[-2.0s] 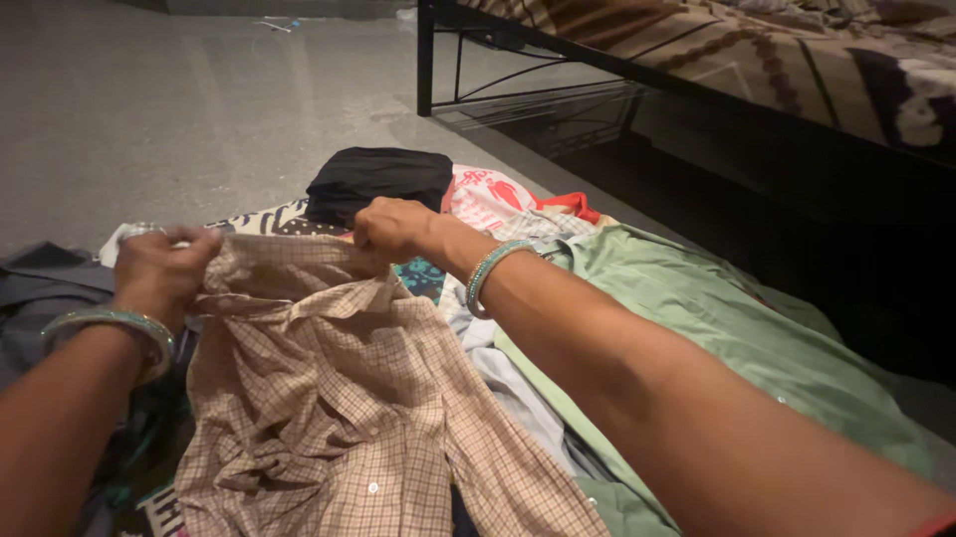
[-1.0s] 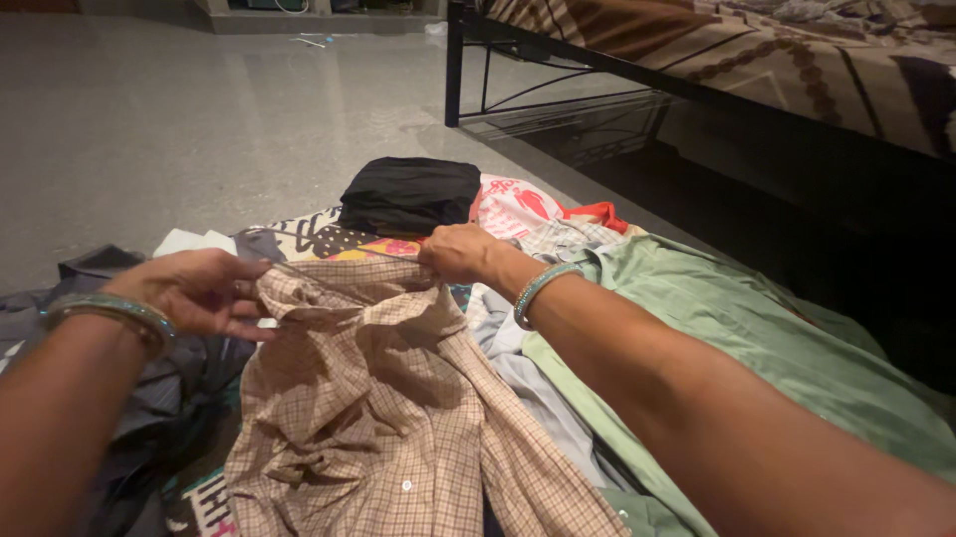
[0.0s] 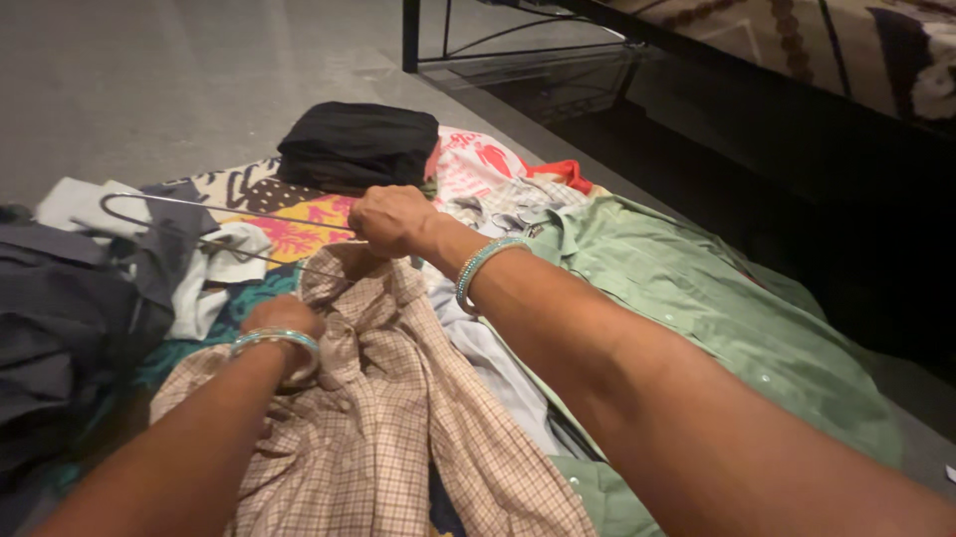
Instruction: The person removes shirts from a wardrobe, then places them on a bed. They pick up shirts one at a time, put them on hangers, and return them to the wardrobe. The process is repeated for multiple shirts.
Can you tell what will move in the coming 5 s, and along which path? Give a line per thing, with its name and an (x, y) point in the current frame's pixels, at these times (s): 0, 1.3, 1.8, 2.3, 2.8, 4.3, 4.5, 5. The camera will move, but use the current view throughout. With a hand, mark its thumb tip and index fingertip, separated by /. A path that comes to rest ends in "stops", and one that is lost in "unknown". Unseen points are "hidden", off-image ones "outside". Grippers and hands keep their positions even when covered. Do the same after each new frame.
beige checked shirt: (358, 410) (311, 383) (308, 373) (304, 379) (305, 389) (319, 410) (313, 406) (303, 377)
metal wire hanger: (291, 234) (261, 183) (273, 173) (283, 192) (286, 218) (265, 247) (272, 236) (295, 201)
left hand: (314, 323)/(297, 323) (208, 196)/(203, 202) (181, 163)/(185, 168) (173, 166)/(196, 193) (193, 196)/(193, 219) (253, 196)/(226, 207) (282, 167)/(259, 167) (273, 209)/(256, 171)
right hand: (375, 237)/(366, 235) (377, 199)/(369, 194) (404, 207)/(383, 201) (390, 218)/(382, 215) (375, 226)/(364, 224) (309, 244)/(310, 239) (296, 213)/(301, 197) (319, 190)/(324, 180)

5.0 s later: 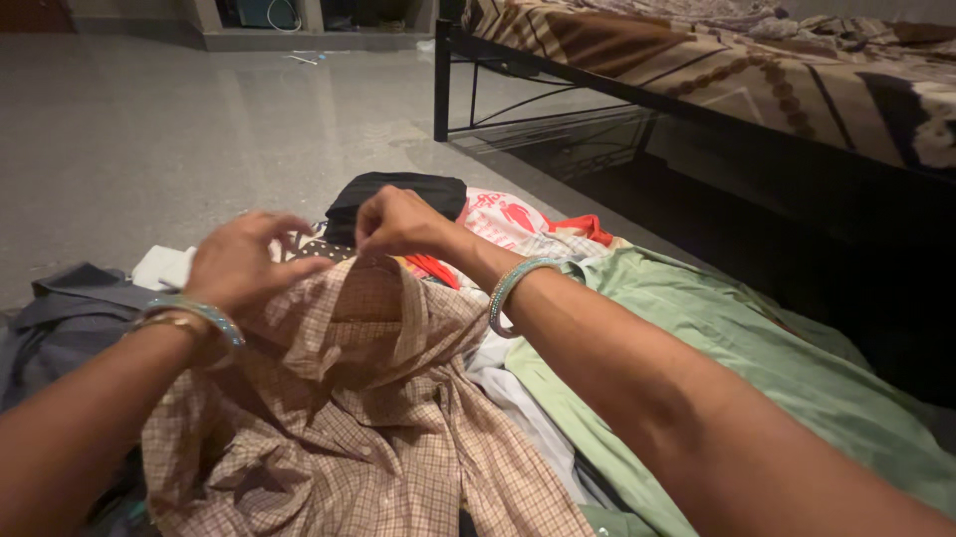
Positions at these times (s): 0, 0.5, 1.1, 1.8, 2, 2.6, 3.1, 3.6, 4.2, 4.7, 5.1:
beige checked shirt: (344, 425) (322, 407) (324, 412) (389, 473) (383, 473) (383, 472) (378, 476) (368, 477) (372, 478) (372, 483) (380, 486)
metal wire hanger: (344, 265) (338, 242) (343, 245) (383, 331) (387, 335) (386, 343) stops
left hand: (324, 272)/(311, 240) (329, 232)/(337, 229) (330, 264)/(322, 288) (348, 372)/(338, 357) (328, 352)/(334, 342) (354, 401)/(334, 404) (359, 388)/(358, 383) (365, 395)/(365, 382) (361, 399)/(359, 384) (372, 389)/(358, 386) (376, 389)/(367, 394)
right hand: (364, 255)/(367, 246) (339, 204)/(343, 192) (341, 254)/(354, 281) (373, 359)/(398, 355) (383, 347)/(411, 345) (381, 376)/(419, 371) (415, 357)/(413, 371) (397, 400)/(377, 382) (388, 395)/(389, 371) (394, 386)/(402, 380) (390, 387)/(396, 371)

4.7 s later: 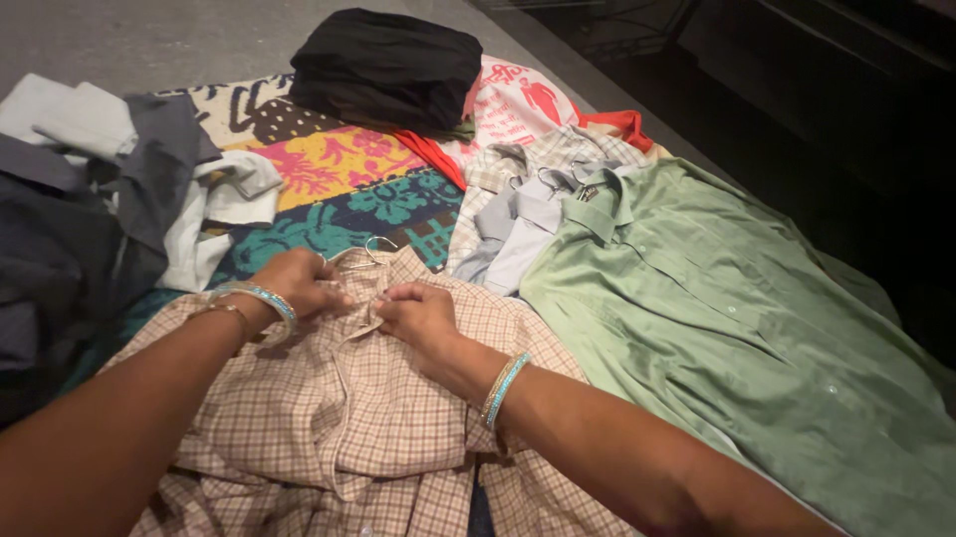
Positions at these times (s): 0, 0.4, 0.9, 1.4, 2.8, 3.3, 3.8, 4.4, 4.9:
beige checked shirt: (344, 410) (352, 414) (349, 416) (348, 413) (344, 413) (343, 406) (343, 407) (342, 397) (323, 350)
metal wire hanger: (375, 257) (375, 257) (375, 257) (375, 257) (375, 257) (375, 257) (367, 266) (334, 244) (269, 116)
left hand: (348, 304)/(331, 297) (353, 305)/(342, 309) (352, 291)/(340, 307) (344, 282)/(336, 289) (360, 290)/(367, 285) (390, 338)/(367, 284) (354, 345)/(350, 323) (313, 231)/(288, 187) (291, 143)/(274, 120)
right hand: (375, 303)/(386, 296) (370, 304)/(379, 285) (374, 301)/(379, 290) (380, 292)/(385, 296) (393, 288)/(384, 276) (382, 266)/(376, 240) (373, 269)/(377, 252) (331, 212)/(335, 205) (283, 63)/(286, 65)

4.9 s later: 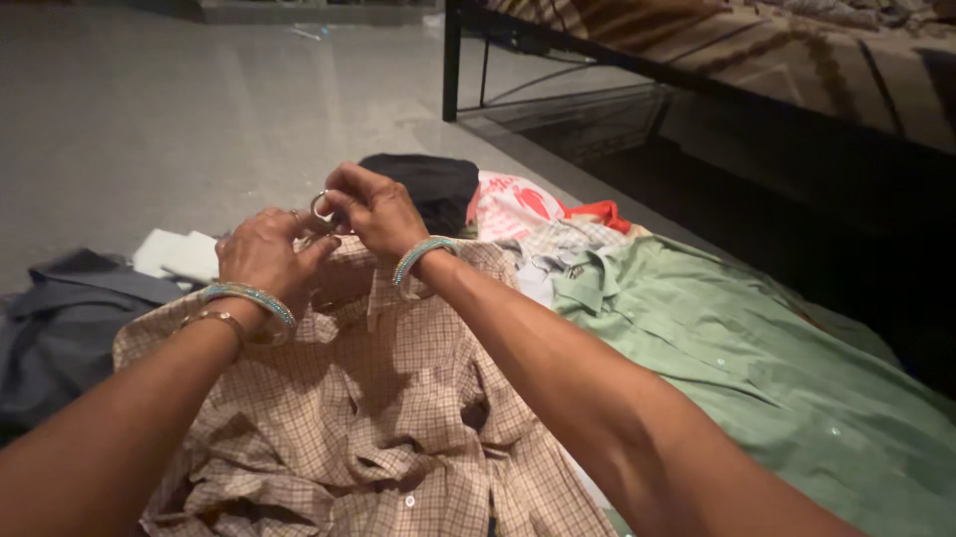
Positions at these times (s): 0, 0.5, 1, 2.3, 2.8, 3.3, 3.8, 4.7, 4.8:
beige checked shirt: (358, 395) (302, 335) (244, 247) (260, 152) (261, 138) (296, 104) (319, 105) (323, 89) (316, 85)
metal wire hanger: (329, 227) (268, 100) outside outside outside outside outside outside outside
left hand: (333, 243)/(321, 229) (261, 117)/(257, 110) outside outside outside outside (86, 83)/(78, 67) outside outside
right hand: (328, 193)/(330, 194) (298, 132)/(328, 96) (299, 18)/outside outside outside outside outside outside outside

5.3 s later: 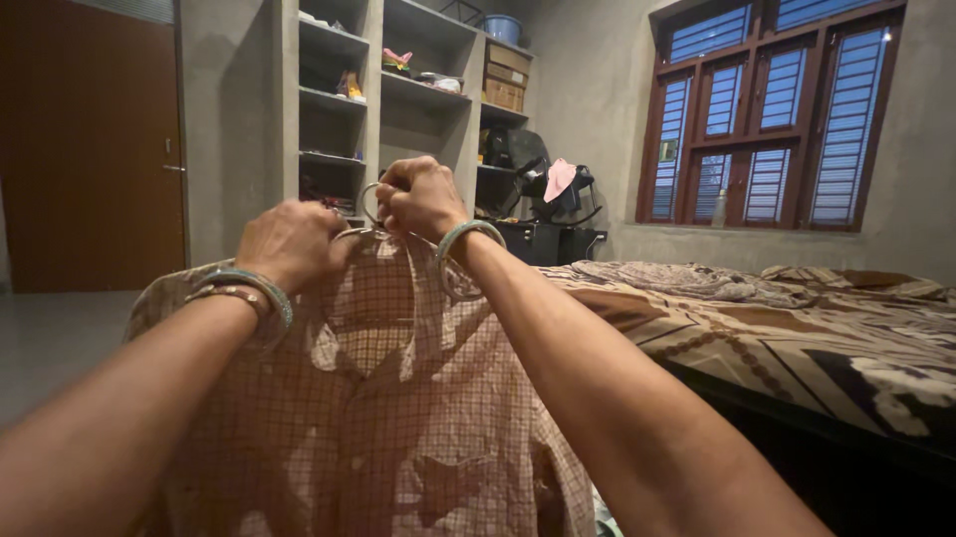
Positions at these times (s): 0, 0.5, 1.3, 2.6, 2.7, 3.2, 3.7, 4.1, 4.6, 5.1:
beige checked shirt: (358, 418) (356, 419) (301, 392) (263, 375) (262, 374) (274, 376) (304, 369) (340, 321) (364, 215) (324, 171)
metal wire hanger: (376, 227) (385, 226) (306, 196) (292, 199) (291, 198) (305, 206) (349, 225) (376, 190) (384, 75) outside
left hand: (358, 243)/(344, 241) (353, 218)/(346, 234) (283, 210)/(284, 205) (273, 202)/(266, 193) (277, 199)/(270, 185) (301, 217)/(298, 201) (346, 232)/(318, 216) (366, 215)/(350, 198) (370, 108)/(366, 101) outside/(303, 13)
right hand: (383, 190)/(379, 193) (384, 194)/(378, 189) (378, 233)/(401, 248) (309, 178)/(318, 190) (287, 170)/(302, 189) (301, 180)/(330, 180) (353, 196)/(361, 206) (389, 158)/(393, 161) (404, 43)/(403, 43) outside

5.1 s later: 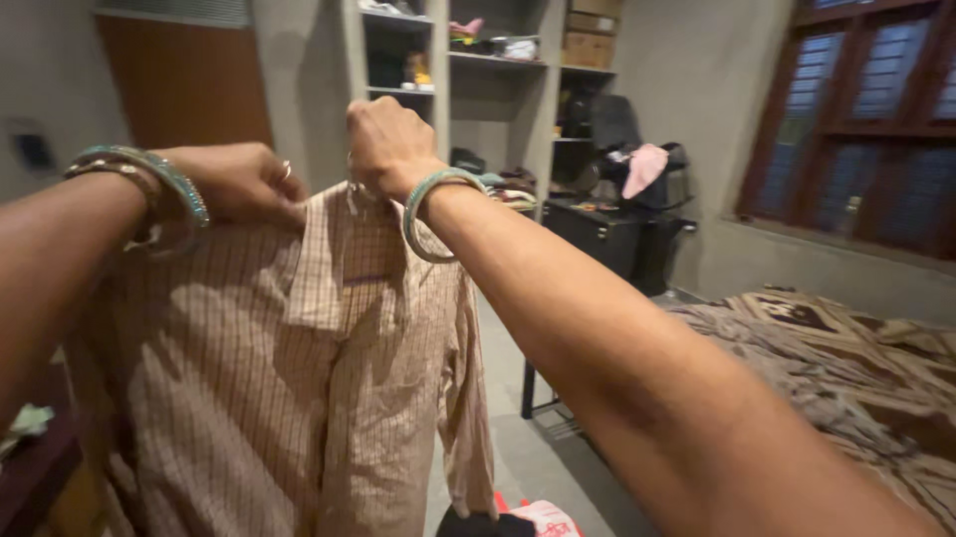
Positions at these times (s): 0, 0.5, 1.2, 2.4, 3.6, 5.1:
beige checked shirt: (306, 380) (70, 408) outside hidden hidden hidden
metal wire hanger: (354, 186) (136, 181) outside hidden hidden hidden
left hand: (302, 225)/(301, 226) (62, 212)/(62, 210) outside unknown
right hand: (368, 154)/(363, 141) (113, 136)/(122, 122) outside unknown

